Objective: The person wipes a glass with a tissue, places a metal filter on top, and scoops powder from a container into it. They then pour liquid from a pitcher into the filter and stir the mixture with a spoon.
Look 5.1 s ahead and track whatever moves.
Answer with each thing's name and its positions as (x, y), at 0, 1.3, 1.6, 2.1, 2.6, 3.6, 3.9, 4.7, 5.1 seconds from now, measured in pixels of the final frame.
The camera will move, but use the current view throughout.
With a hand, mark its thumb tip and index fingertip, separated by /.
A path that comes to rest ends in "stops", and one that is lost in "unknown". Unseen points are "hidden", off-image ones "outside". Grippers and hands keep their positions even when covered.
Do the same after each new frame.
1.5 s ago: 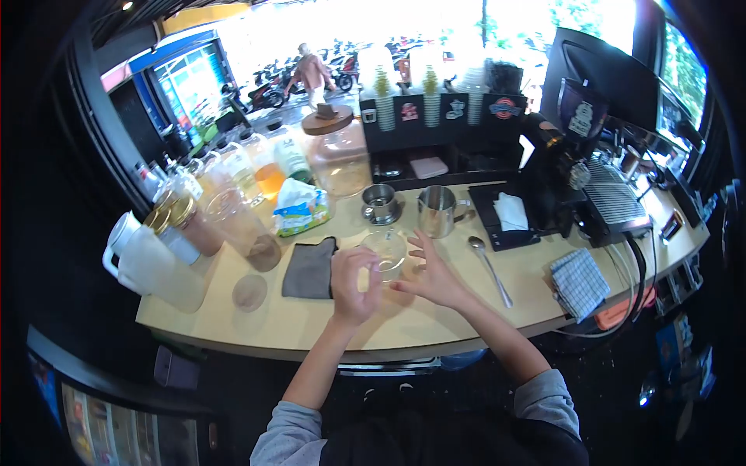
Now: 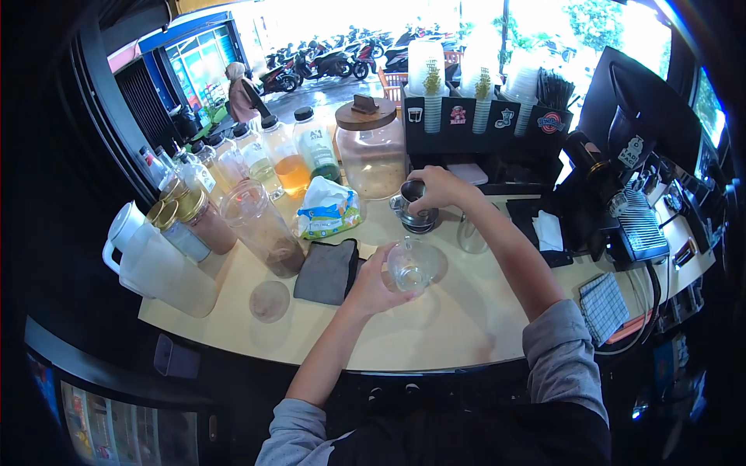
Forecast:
metal coffee filter: (416, 206) (416, 240) (419, 249) (423, 252) stops
small steel pitcher: (471, 234) (471, 234) (471, 234) (471, 234) (471, 234) (473, 216) (472, 210) (414, 206) (415, 201)
left hand: (417, 292)/(399, 245) (418, 285)/(395, 253) (408, 283)/(398, 259) (394, 267)/(395, 260) (376, 251)/(381, 242) (392, 251)/(390, 256) (391, 248)/(393, 257) (389, 252)/(386, 243) (388, 252)/(386, 244)
right hand: (414, 213)/(411, 186) (410, 251)/(420, 210) (413, 264)/(421, 219) (417, 252)/(433, 214) (518, 230)/(514, 219) (503, 226)/(502, 235) (512, 212)/(512, 223) (439, 204)/(463, 202) (442, 202)/(464, 198)

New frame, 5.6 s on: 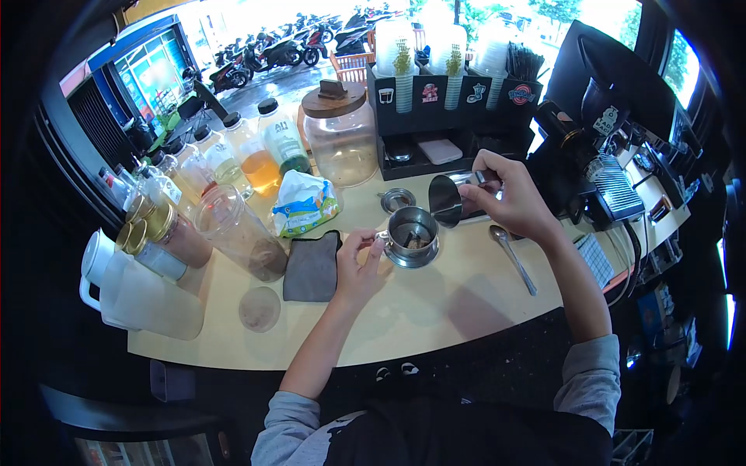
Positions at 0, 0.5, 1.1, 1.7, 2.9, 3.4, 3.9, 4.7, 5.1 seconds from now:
metal coffee filter: (411, 236) (409, 233) (400, 223) (399, 219) (405, 226) stops
small steel pitcher: (457, 198) (467, 199) (446, 203) (443, 216) (483, 197) (470, 225) (461, 225) stops
long metal spoon: (514, 259) (514, 259) (514, 259) (514, 259) (514, 259) (514, 259) (515, 254) (458, 223) (458, 244)
left hand: (381, 240)/(379, 235) (380, 224)/(390, 233) (388, 235)/(385, 236) (396, 238)/(391, 239) (376, 225)/(383, 230) (372, 225)/(381, 229) (377, 229)/(386, 233) (385, 240)/(381, 241) (385, 242)/(382, 242)
right hand: (464, 191)/(485, 185) (468, 187)/(487, 186) (443, 195)/(467, 184) (444, 209)/(465, 199) (490, 184)/(504, 193) (488, 220)/(492, 231) (523, 272)/(529, 264) (492, 239)/(477, 219) (475, 259)/(467, 248)

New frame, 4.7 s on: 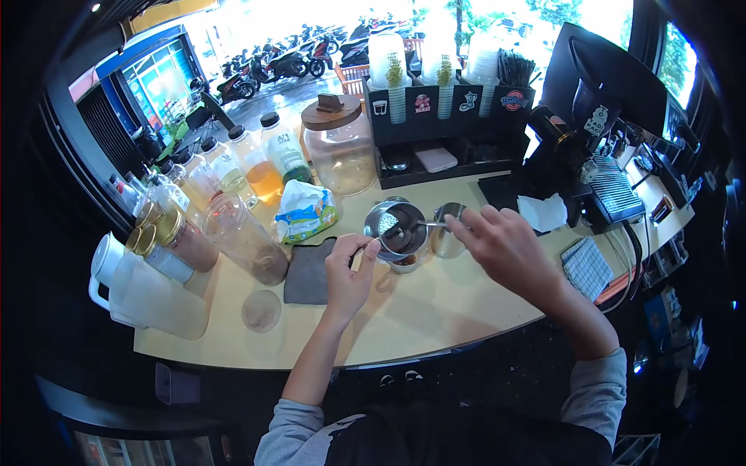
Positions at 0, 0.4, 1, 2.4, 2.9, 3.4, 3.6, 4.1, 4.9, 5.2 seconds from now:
small steel pitcher: (449, 231) (449, 231) (449, 231) (449, 231) (449, 231) (449, 231) (449, 231) (456, 221) (420, 193) (422, 195)
long metal spoon: (441, 225) (442, 245) (439, 252) (451, 236) (490, 257) (443, 302) stops
left hand: (376, 243)/(372, 244) (376, 246)/(374, 246) (375, 245)/(372, 247) (373, 239)/(373, 241) (358, 232)/(363, 236) (365, 239)/(368, 240) (370, 243)/(370, 244) (376, 250)/(371, 249) (381, 247)/(378, 245) (381, 247)/(377, 245)
right hand: (474, 240)/(460, 222) (457, 260)/(450, 249) (451, 285)/(444, 267) (475, 262)/(471, 245) (512, 270)/(500, 263) (473, 301)/(469, 291) (485, 243)/(488, 236) (481, 209)/(481, 217) (432, 183)/(449, 174) (433, 185)/(448, 174)

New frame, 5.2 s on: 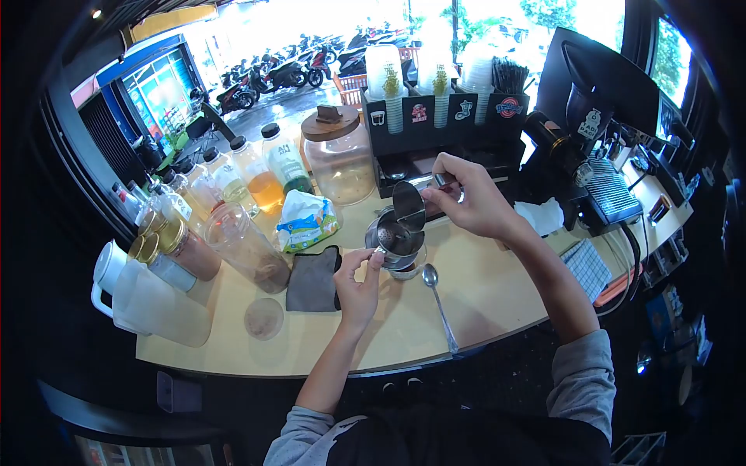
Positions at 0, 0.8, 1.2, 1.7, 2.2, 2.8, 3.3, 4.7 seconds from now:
metal coffee filter: (396, 239) (399, 242) (400, 243) (395, 241) (399, 239) (403, 242) (404, 250) (377, 249)
small steel pitcher: (418, 203) (416, 202) (414, 200) (423, 199) (419, 205) (441, 195) (460, 232) (439, 246)
clear plastic container of brown powder: (247, 248) (247, 248) (247, 248) (247, 248) (247, 248) (247, 248) (247, 248) (289, 278)
left hand: (380, 254)/(377, 252) (379, 254)/(380, 253) (382, 254)/(382, 253) (375, 254)/(375, 252) (366, 243)/(375, 243) (367, 237)/(376, 240) (369, 245)/(378, 248) (306, 272)/(261, 259)
right hand: (429, 193)/(443, 182) (420, 194)/(439, 184) (420, 195)/(437, 182) (428, 195)/(444, 182) (429, 194)/(442, 187) (458, 186)/(471, 189) (484, 219)/(491, 228) (314, 274)/(300, 263)

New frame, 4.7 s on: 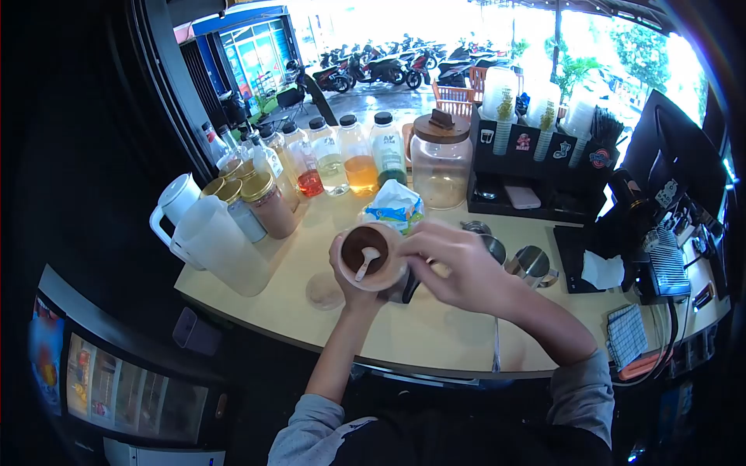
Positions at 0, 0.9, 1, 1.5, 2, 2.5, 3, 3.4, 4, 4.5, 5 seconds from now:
clear plastic container of brown powder: (371, 259) (375, 266) (377, 268) (380, 267) (386, 265) (386, 264) (376, 258) stops
white plastic spoon: (366, 262) (375, 258) (376, 260) (375, 273) (394, 267) (415, 250) (514, 232) (523, 242) (522, 246) (523, 253) (452, 228)
left hand: (389, 258)/(348, 234) (392, 267)/(349, 245) (393, 268)/(350, 246) (400, 272)/(351, 247) (397, 270)/(349, 245) (399, 268)/(353, 243) stops
right hand: (422, 257)/(415, 244) (399, 282)/(391, 273) (402, 283)/(393, 273) (412, 284)/(402, 275) (444, 257)/(434, 253) (466, 240)/(460, 240) (556, 231)/(550, 228) (558, 242)/(553, 240) (556, 244)/(551, 238) (556, 253)/(553, 248) (506, 228)/(500, 220)

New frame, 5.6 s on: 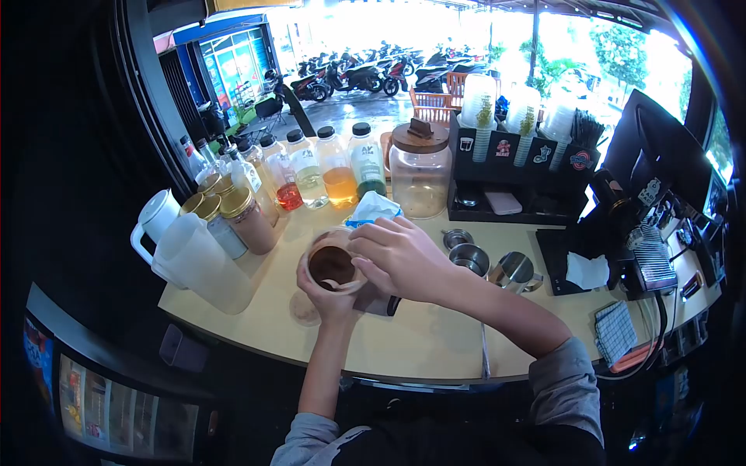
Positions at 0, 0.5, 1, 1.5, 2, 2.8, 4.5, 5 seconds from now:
metal coffee filter: (467, 261) (467, 261) (467, 261) (467, 261) (485, 263) (475, 266) hidden hidden
small steel pitcher: (512, 274) (512, 274) (512, 274) (521, 275) (530, 247) (504, 232) stops
clear plastic container of brown powder: (335, 262) (308, 230) (313, 235) stops
left hand: (369, 272)/(312, 252) (344, 254)/(292, 240) (365, 259)/(328, 244) (459, 274)/(445, 243) (458, 277)/(447, 254) (440, 264)/(440, 260) unknown
right hand: (362, 265)/(359, 253) (382, 280)/(380, 268) (480, 275)/(482, 269) (537, 276)/(531, 282) (552, 239)/(550, 249) (504, 223)/(524, 224) (497, 231)/(515, 227) (494, 227)/(514, 224)

